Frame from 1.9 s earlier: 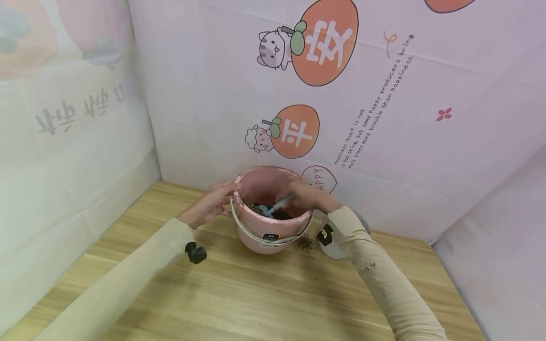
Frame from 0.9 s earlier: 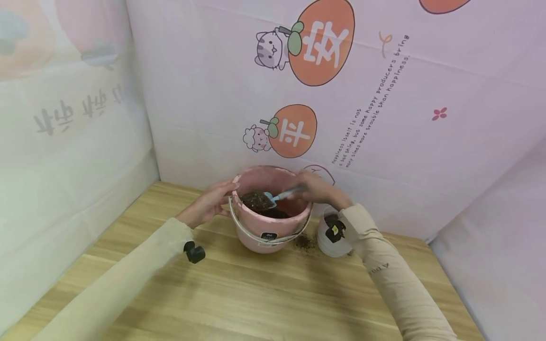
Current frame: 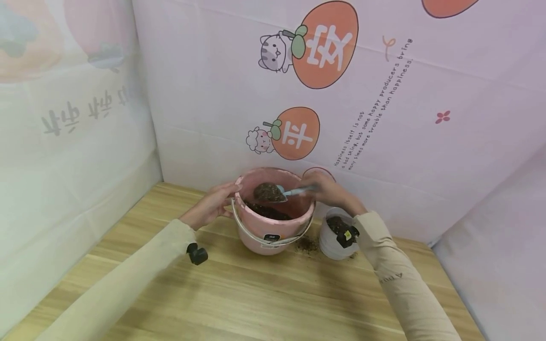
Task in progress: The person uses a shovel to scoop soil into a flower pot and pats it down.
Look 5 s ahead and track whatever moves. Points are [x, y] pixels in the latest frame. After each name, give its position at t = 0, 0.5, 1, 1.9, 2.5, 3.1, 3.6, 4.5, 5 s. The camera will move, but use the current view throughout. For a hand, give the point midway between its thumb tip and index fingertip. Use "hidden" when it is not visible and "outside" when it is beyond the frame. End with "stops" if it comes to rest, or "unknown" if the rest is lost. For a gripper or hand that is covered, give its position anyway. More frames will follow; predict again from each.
small light blue garden shovel: [285, 193] [295, 190] [309, 189] [337, 197] [359, 203] [366, 214] [370, 217] [372, 208] [355, 189]
right hand: [302, 193] [312, 191] [326, 191] [356, 200] [378, 207] [386, 219] [392, 221] [400, 209] [378, 192]

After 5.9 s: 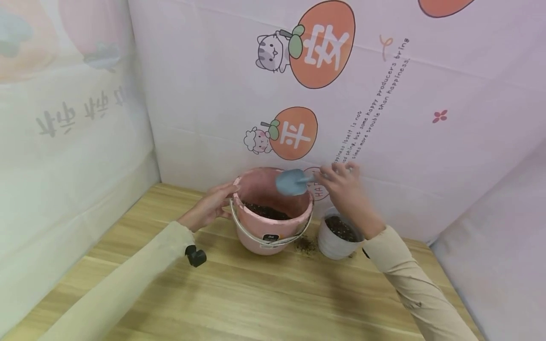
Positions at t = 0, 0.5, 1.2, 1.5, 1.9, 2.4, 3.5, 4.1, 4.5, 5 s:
small light blue garden shovel: [304, 180] [296, 185] [288, 200] [282, 206] [280, 209] [276, 213] [275, 214] [270, 216] [271, 213] [273, 207]
right hand: [328, 176] [313, 179] [298, 189] [292, 192] [292, 197] [291, 205] [289, 210] [284, 215] [284, 210] [288, 205]

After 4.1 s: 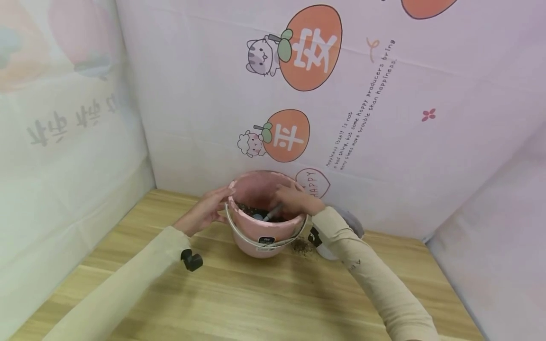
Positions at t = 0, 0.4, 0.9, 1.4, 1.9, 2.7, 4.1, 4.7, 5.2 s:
small light blue garden shovel: [265, 218] [266, 214] [268, 209] [278, 199] [287, 197] [302, 191] [349, 198] [367, 211] [370, 211]
right hand: [279, 217] [279, 211] [282, 206] [295, 198] [302, 198] [320, 191] [367, 201] [384, 211] [386, 211]

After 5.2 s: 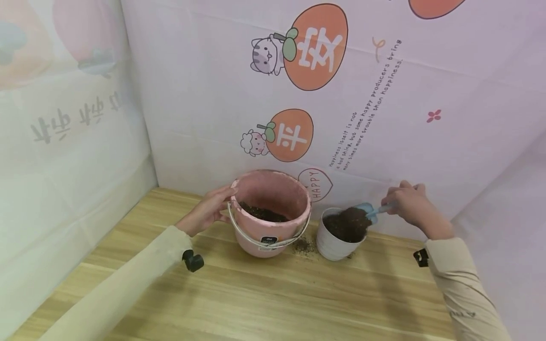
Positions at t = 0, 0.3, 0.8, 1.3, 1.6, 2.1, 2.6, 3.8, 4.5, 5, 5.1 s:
small light blue garden shovel: [373, 212] [376, 208] [370, 210] [358, 230] [355, 232] [369, 225] [365, 217] [359, 230] [356, 220] [362, 229] [360, 224]
right hand: [390, 212] [393, 207] [387, 211] [377, 230] [369, 234] [385, 224] [383, 218] [378, 231] [371, 222] [373, 230] [373, 225]

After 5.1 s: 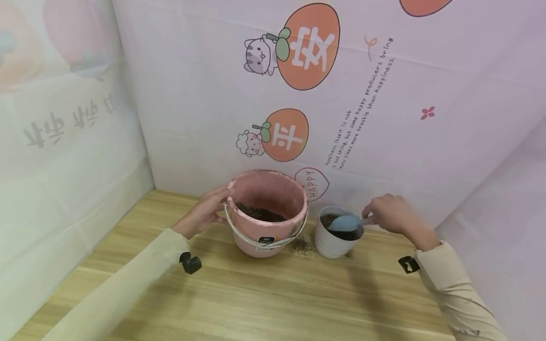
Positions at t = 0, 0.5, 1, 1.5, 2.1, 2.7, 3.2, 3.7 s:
small light blue garden shovel: [357, 223] [359, 220] [350, 187] [323, 180] [290, 192] [282, 204] [277, 215] hidden
right hand: [370, 223] [376, 219] [369, 187] [341, 177] [307, 185] [296, 195] [292, 209] unknown

